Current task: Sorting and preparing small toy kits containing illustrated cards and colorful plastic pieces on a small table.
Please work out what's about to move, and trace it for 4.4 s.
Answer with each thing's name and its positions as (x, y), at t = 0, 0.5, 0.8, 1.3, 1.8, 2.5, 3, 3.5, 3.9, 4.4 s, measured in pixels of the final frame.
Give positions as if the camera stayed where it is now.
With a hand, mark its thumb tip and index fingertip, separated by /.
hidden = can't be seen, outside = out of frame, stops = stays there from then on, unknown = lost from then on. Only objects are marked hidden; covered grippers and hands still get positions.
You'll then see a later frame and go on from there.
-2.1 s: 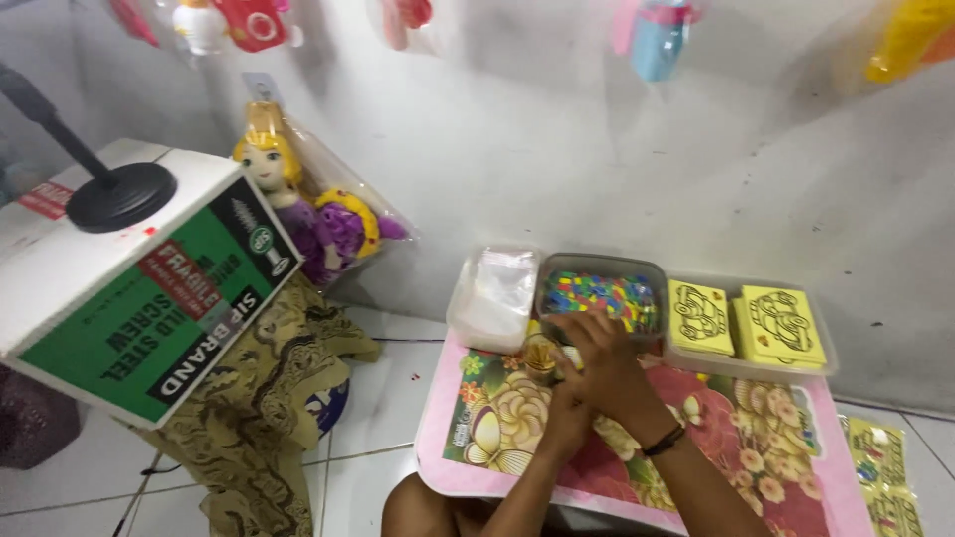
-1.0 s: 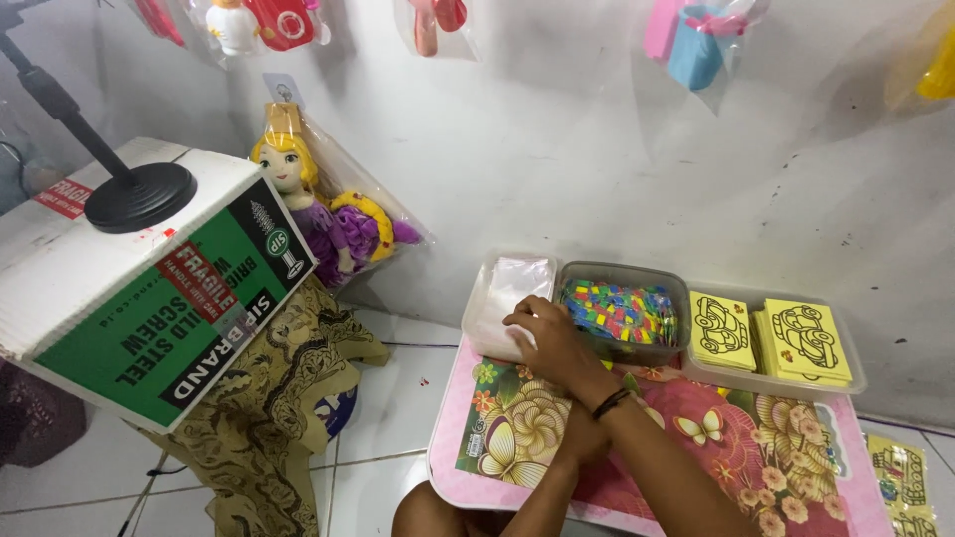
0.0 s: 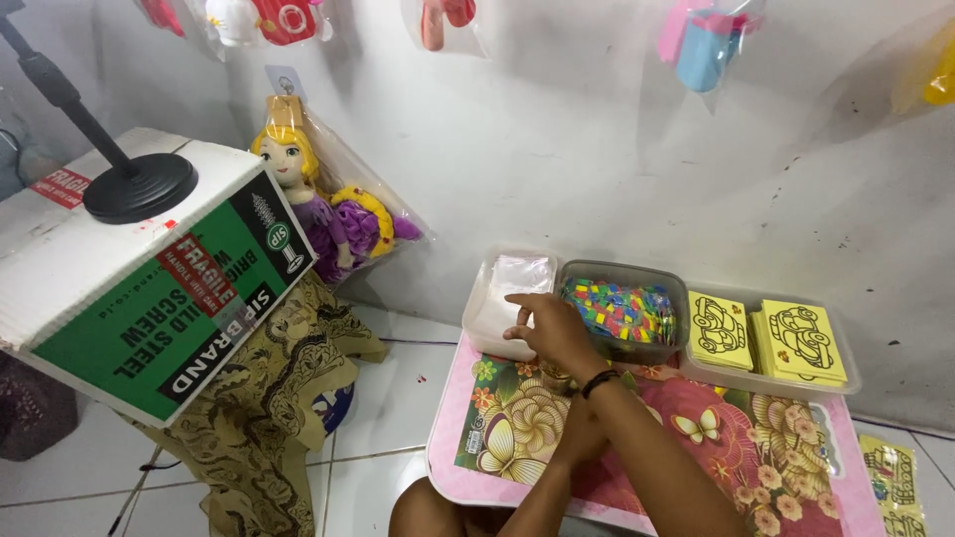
clear plastic bag: (515, 292) (605, 328) (668, 389) (656, 433) (665, 420) (646, 434) (645, 442) (650, 431) stops
left hand: (617, 419)/(626, 412) (614, 392)/(637, 395) (626, 404)/(635, 379) (590, 376)/(640, 392) (630, 410)/(644, 389) (625, 404)/(623, 415) (626, 394)/(638, 402) (641, 402)/(635, 407) (639, 403)/(627, 405) (627, 388)/(632, 405)
right hand: (510, 336)/(506, 305) (652, 337)/(654, 330) (706, 420)/(714, 414) (696, 451)/(703, 451) (726, 443)/(735, 442) (700, 413)/(674, 389) (647, 402)/(645, 404) (662, 391)/(659, 395) (672, 380)/(664, 393) (662, 397)/(661, 401)

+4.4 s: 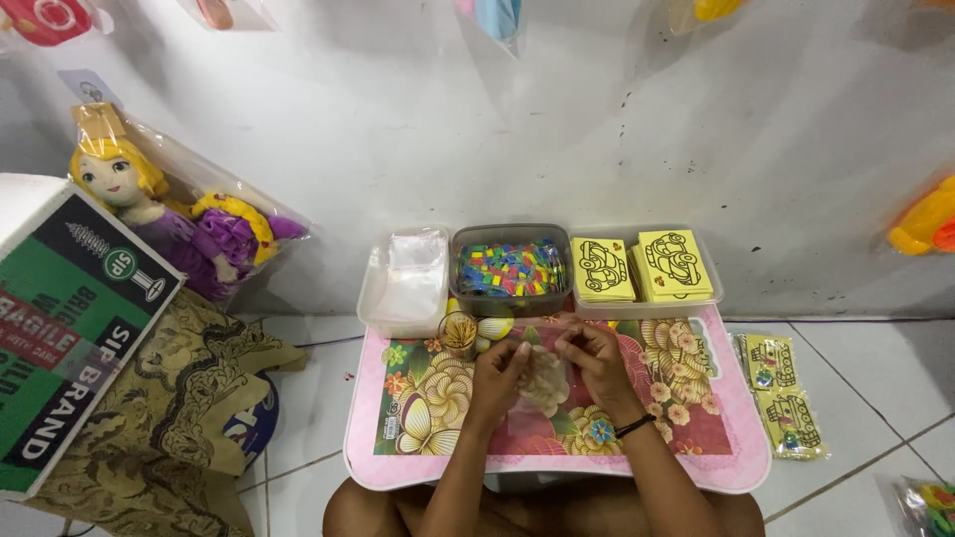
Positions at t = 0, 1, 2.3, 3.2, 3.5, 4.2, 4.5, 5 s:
yellow card with car drawing: (673, 263) (673, 263) (673, 263) (674, 252) (675, 252) (623, 313) (641, 319) (611, 333)
left hand: (527, 343)/(535, 357) (546, 371)/(546, 377) (553, 382)/(552, 381) (550, 368)/(547, 371) (549, 367)/(547, 372) (550, 371)/(545, 375) stops
right hand: (558, 343)/(559, 347) (568, 340)/(553, 336) (556, 343)/(553, 334) (654, 294)/(677, 285) (664, 285)/(677, 287) (668, 309)/(660, 297) (660, 332)/(676, 309) (632, 342)/(658, 305)

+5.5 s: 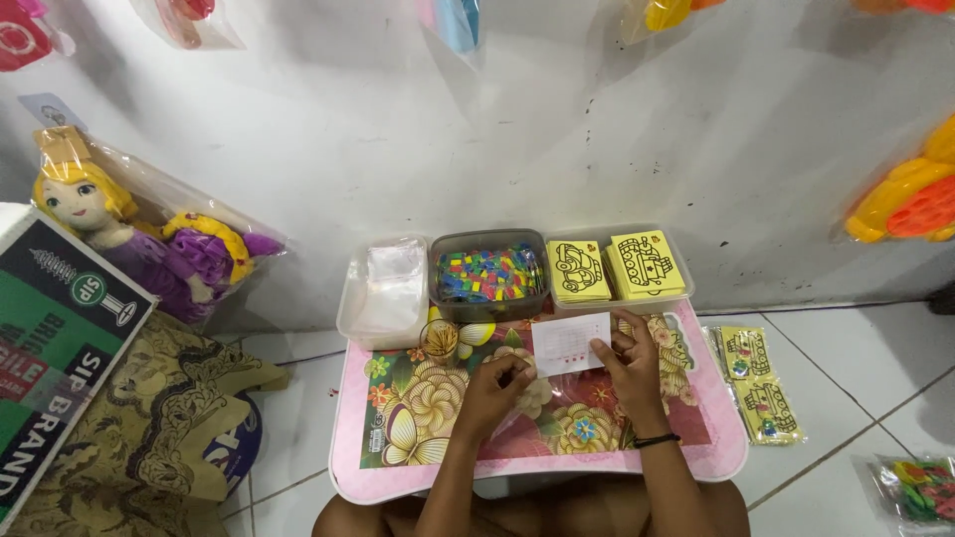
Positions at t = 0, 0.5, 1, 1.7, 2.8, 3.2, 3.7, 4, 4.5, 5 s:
clear plastic bag: (533, 400) (526, 413) (533, 413) (537, 384) (534, 375) (548, 351) (553, 346) (549, 347) (546, 359) (553, 362)
yellow card with car drawing: (571, 343) (574, 355) (569, 369) (597, 369) (569, 357) (569, 344) (543, 345) (538, 347) (534, 361) (537, 363)
left hand: (533, 373)/(532, 380) (534, 376)/(533, 384) (535, 376)/(534, 387) (499, 352)/(528, 375) (499, 352)/(528, 352) (530, 369)/(530, 358) (529, 364)/(529, 363) (528, 365)/(525, 373) (518, 364)/(523, 361) (523, 359)/(524, 382)
right hand: (596, 341)/(615, 308) (598, 342)/(601, 316) (582, 354)/(581, 325) (618, 363)/(614, 340) (582, 354)/(605, 323) (598, 337)/(600, 333) (589, 345)/(583, 336) (588, 349)/(580, 337) (580, 355)/(575, 346) (609, 338)/(606, 343)

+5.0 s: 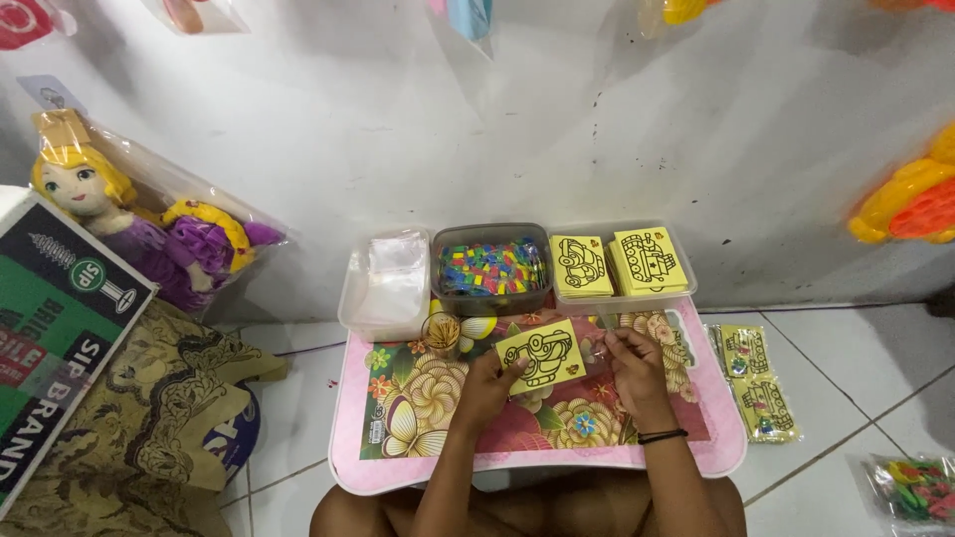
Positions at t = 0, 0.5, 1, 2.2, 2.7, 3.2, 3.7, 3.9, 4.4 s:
clear plastic bag: (555, 355) (558, 362) (553, 373) (524, 344) (519, 346) (521, 347) (538, 340) (543, 341) (551, 355)
yellow card with car drawing: (540, 357) (542, 365) (541, 372) (519, 345) (516, 346) (518, 347) (527, 345) (530, 343) (535, 356)
small packet of colorful pieces: hidden hidden hidden hidden hidden (461, 271) (590, 289) (618, 316) (599, 341)
left hand: (526, 352)/(526, 375) (521, 362)/(524, 356) (523, 366)/(527, 365) (507, 346)/(512, 344) (509, 343)/(515, 343) (509, 347)/(514, 345) (510, 348)/(515, 341) (511, 345)/(517, 341) (522, 350)/(524, 361)
right hand: (611, 333)/(608, 338) (608, 338)/(600, 337) (586, 352)/(586, 344) (455, 290)/(453, 279) (446, 282)/(454, 279) (467, 279)/(462, 272) (611, 292)/(614, 273) (643, 321)/(644, 311) (616, 336)/(617, 329)

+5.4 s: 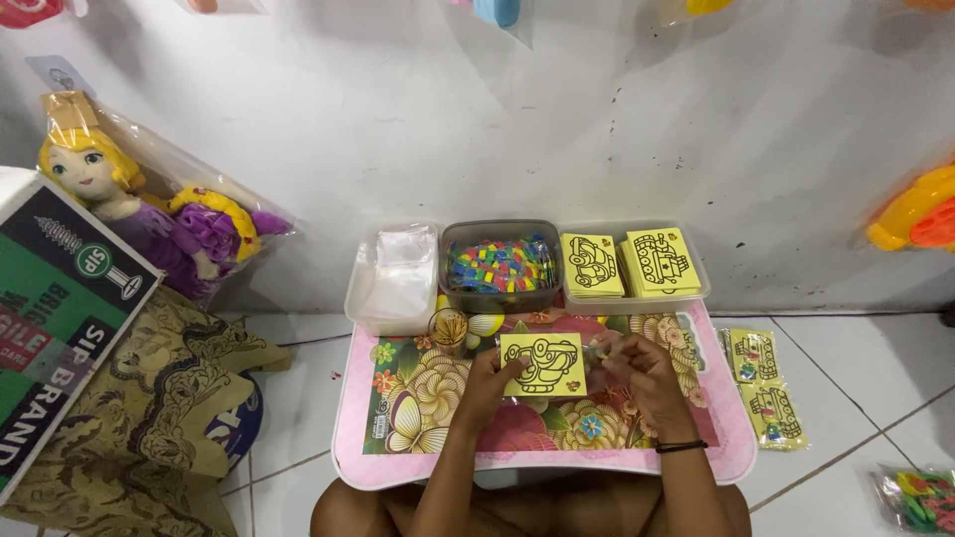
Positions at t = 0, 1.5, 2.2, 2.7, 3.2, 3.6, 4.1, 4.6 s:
clear plastic bag: (557, 365) (570, 381) stops
yellow card with car drawing: (542, 365) (558, 380) (550, 381) stops
small packet of colorful pieces: (597, 352) (570, 374) (553, 373) (548, 375) (551, 376) (553, 376) (542, 370) (537, 367)
left hand: (528, 357)/(528, 365) (534, 375)/(536, 384) (538, 378)/(538, 379) (539, 380)/(533, 384) (545, 383)/(538, 382) (545, 378)/(539, 379) (539, 374)/(543, 382) (542, 370)/(539, 383)
right hand: (604, 356)/(610, 354) (581, 375)/(588, 354) (559, 370)/(568, 369) (568, 385)/(568, 370) (572, 386)/(575, 368) (572, 382)/(571, 365) (567, 375)/(572, 374) (575, 373)/(573, 377)

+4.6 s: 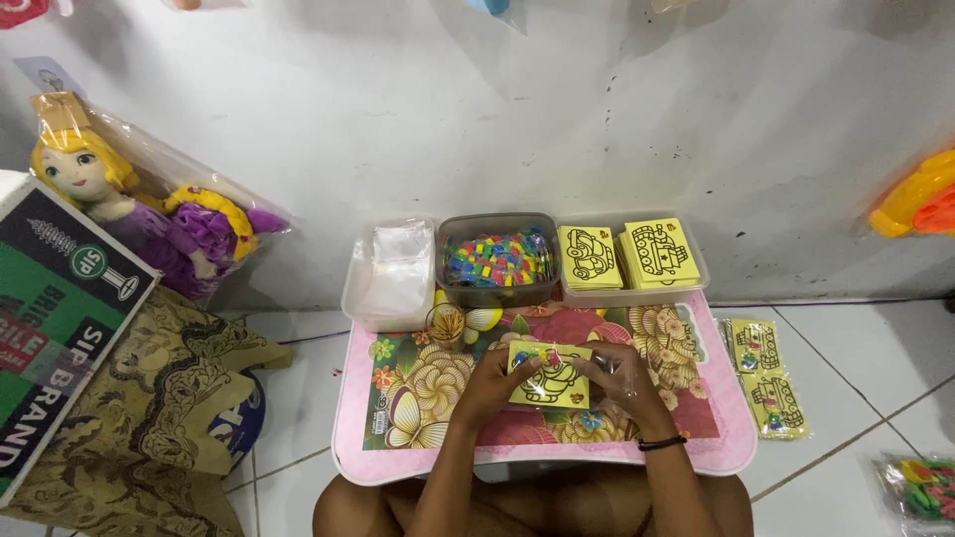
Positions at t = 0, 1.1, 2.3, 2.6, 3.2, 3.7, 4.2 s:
clear plastic bag: (563, 376) (565, 380) (553, 353) (550, 355) (543, 354) (550, 350) (549, 346)
yellow card with car drawing: (549, 374) (553, 378) (536, 354) (534, 356) (530, 356) (541, 351) (541, 349)
small packet of colorful pieces: (536, 358) (540, 363) (519, 339) (517, 342) (513, 340) hidden hidden
left hand: (540, 361)/(538, 375) (545, 367)/(539, 384) (511, 339)/(524, 333) (509, 342)/(521, 334) (507, 341)/(514, 333) (494, 344)/(502, 336) (498, 344)/(506, 334)
right hand: (574, 364)/(572, 368) (568, 365)/(569, 367) (610, 327)/(607, 340) (618, 328)/(611, 340) (638, 312)/(651, 296) (452, 343)/(447, 329) (434, 349)/(440, 347)

